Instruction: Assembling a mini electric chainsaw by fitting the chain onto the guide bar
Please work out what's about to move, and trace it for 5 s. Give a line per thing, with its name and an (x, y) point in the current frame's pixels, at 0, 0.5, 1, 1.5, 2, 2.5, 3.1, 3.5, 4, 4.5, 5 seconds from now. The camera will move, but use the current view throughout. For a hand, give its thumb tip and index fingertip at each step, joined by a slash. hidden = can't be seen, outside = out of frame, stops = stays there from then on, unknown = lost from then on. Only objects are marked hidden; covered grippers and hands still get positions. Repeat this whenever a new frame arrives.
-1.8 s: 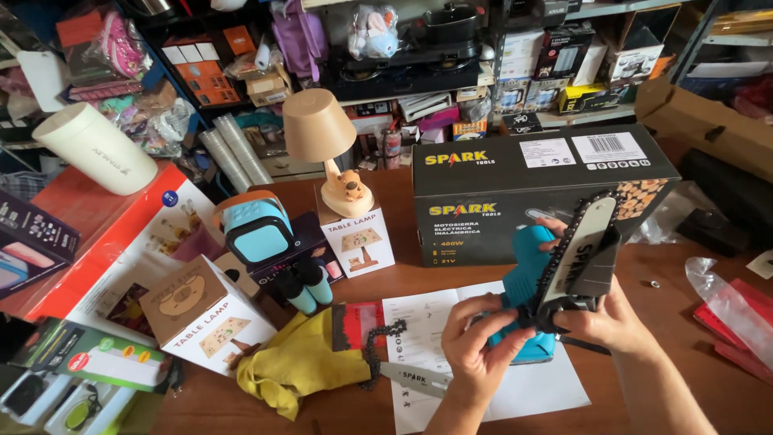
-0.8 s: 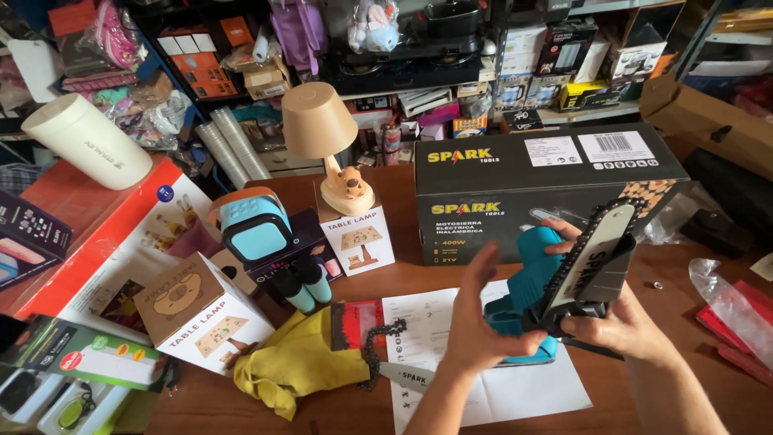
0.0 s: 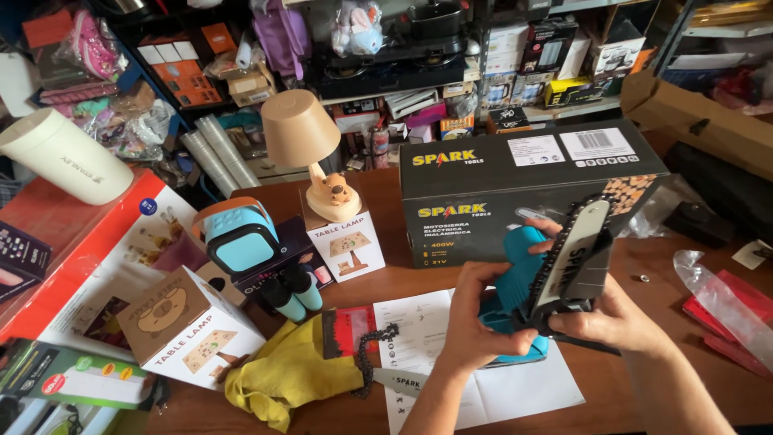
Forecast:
teal and black mini chainsaw: (540, 285) (543, 293) (558, 305) (553, 307) (573, 308) (565, 312) (531, 305) (536, 300) stops
SPARK guide bar with chain: (572, 254) (568, 253) (558, 250) (522, 253) (540, 258) (568, 257) (565, 260) (580, 251) (592, 256) stops
small silver nut: (643, 278) (643, 278) (643, 278) (643, 278) hidden hidden hidden hidden (564, 323) stops
left hand: (531, 331)/(509, 270) (555, 335)/(535, 261) (576, 342)/(560, 266) (556, 336)/(542, 271) (574, 341)/(565, 275) (573, 337)/(557, 273) (545, 345)/(534, 274) (545, 342)/(537, 270) (552, 346)/(545, 273) stops
right hand: (555, 321)/(534, 253) (560, 325)/(537, 253) (560, 337)/(558, 248) (732, 304)/(742, 279) (662, 291)/(654, 275) (633, 312)/(652, 304) (558, 340)/(576, 350) (570, 341)/(559, 338) (569, 335)/(571, 336) (576, 329)/(571, 343) (577, 339)/(564, 339)

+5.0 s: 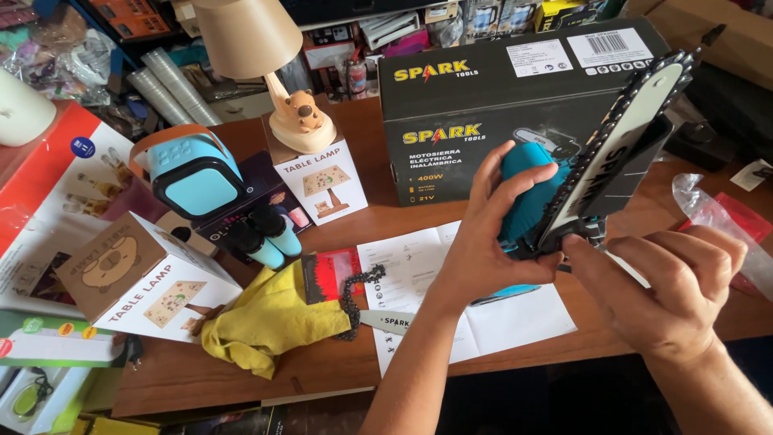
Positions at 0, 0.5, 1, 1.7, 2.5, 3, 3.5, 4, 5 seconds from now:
teal and black mini chainsaw: (543, 208) (540, 210) (542, 211) (543, 212) (545, 222) (547, 222) (548, 220) (548, 218) (543, 177)
SPARK guide bar with chain: (617, 145) (613, 145) (610, 146) (612, 152) (597, 158) (586, 155) (591, 157) (595, 156) (584, 123)
left hand: (555, 262)/(551, 174) (553, 263)/(550, 175) (559, 263)/(551, 176) (558, 264)/(554, 176) (565, 267)/(557, 180) (558, 263)/(550, 181) (560, 263)/(555, 177) (566, 264)/(559, 180) (592, 202)/(527, 151)
right hand: (587, 243)/(571, 245) (566, 241)/(578, 246) (570, 250)/(577, 249) (585, 242)/(576, 242) (582, 245)/(603, 239) (568, 256)/(584, 244) (588, 266)/(569, 248) (575, 274)/(583, 240) (576, 198)/(585, 201)

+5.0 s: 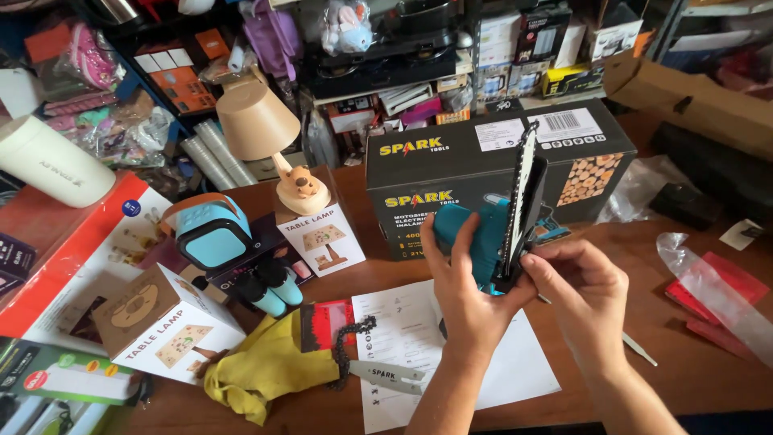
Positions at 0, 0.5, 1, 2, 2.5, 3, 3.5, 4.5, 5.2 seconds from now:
SPARK guide bar with chain: (519, 196) (526, 195) (529, 196) (527, 193) (525, 183) stops
right hand: (529, 259)/(537, 262) (530, 265)/(534, 256) (532, 262)/(534, 264) (570, 294)/(575, 264) (534, 246)/(544, 248) (531, 245)/(529, 247) (525, 251)/(526, 242) (528, 258)/(526, 246) (534, 260)/(551, 268)

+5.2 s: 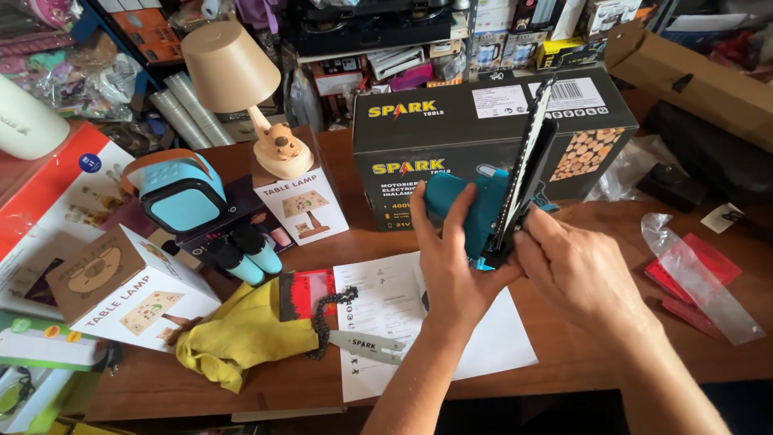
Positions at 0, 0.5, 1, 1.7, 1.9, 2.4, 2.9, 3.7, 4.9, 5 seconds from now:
teal and black mini chainsaw: (486, 217) (487, 216) (494, 216) (490, 218) (489, 227) (491, 229) (492, 253) (491, 244) stops
SPARK guide bar with chain: (527, 157) (531, 156) (534, 158) (532, 166) (519, 172) (517, 178) (516, 173) (520, 169) (462, 225) (462, 225)
left hand: (533, 257)/(467, 190) (531, 252)/(469, 191) (530, 250)/(472, 187) (527, 252)/(480, 192) (524, 263)/(483, 195) (527, 267)/(495, 220) (500, 252)/(496, 244) (502, 255)/(496, 248) (498, 274)/(487, 260) (492, 278)/(472, 258)
right hand: (523, 239)/(539, 248) (524, 246)/(528, 225) (531, 232)/(534, 224) (549, 230)/(583, 178) (530, 242)/(542, 182) (543, 210)/(558, 160) (545, 197)/(548, 165) (558, 157)/(554, 115) (560, 146)/(545, 132) (561, 145)/(545, 134)

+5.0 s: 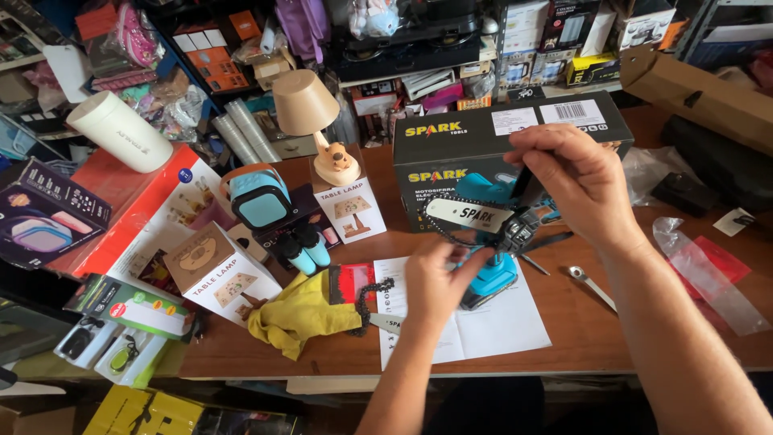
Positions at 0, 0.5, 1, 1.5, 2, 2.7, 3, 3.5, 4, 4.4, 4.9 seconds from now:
SPARK guide bar with chain: (466, 215) (468, 214) (452, 236) (451, 255) (449, 256) stops
left hand: (489, 255)/(474, 240) (458, 201)/(454, 190) (434, 232)/(430, 223) (428, 272)/(418, 256) (428, 277)/(414, 261) (431, 284)/(423, 293) (436, 277)/(438, 269) (437, 285)/(436, 280) (403, 293)/(391, 278) (392, 293)/(385, 280) (385, 289)/(384, 276)
right hand: (530, 153)/(517, 145) (528, 156)/(514, 146) (529, 158)/(514, 148) (527, 157)/(513, 149) (517, 173)/(505, 146) (528, 213)/(543, 171) (495, 273)/(498, 261) (467, 270)/(461, 264) (451, 269)/(451, 262) (443, 274)/(445, 273) (441, 271)/(439, 272)

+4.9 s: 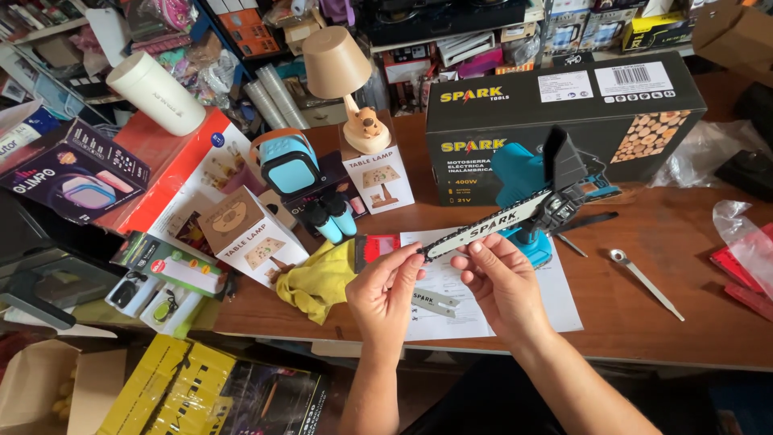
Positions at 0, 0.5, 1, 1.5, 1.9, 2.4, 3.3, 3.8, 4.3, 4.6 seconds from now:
left hand: (418, 259)/(417, 245) (423, 256)/(419, 244) (429, 250)/(427, 238) (441, 237)/(440, 227) (426, 253)/(429, 242) (432, 267)/(428, 247) (427, 263)/(420, 243) (425, 264)/(423, 250) (427, 264)/(417, 255) (428, 263)/(418, 254)
right hand: (475, 244)/(473, 245) (479, 240)/(474, 245) (477, 238)/(472, 246) (473, 241)/(468, 248) (472, 242)/(467, 250) (471, 244)/(472, 252) (486, 239)/(482, 244) (492, 239)/(485, 242) (488, 239)/(488, 244) (490, 241)/(490, 249)

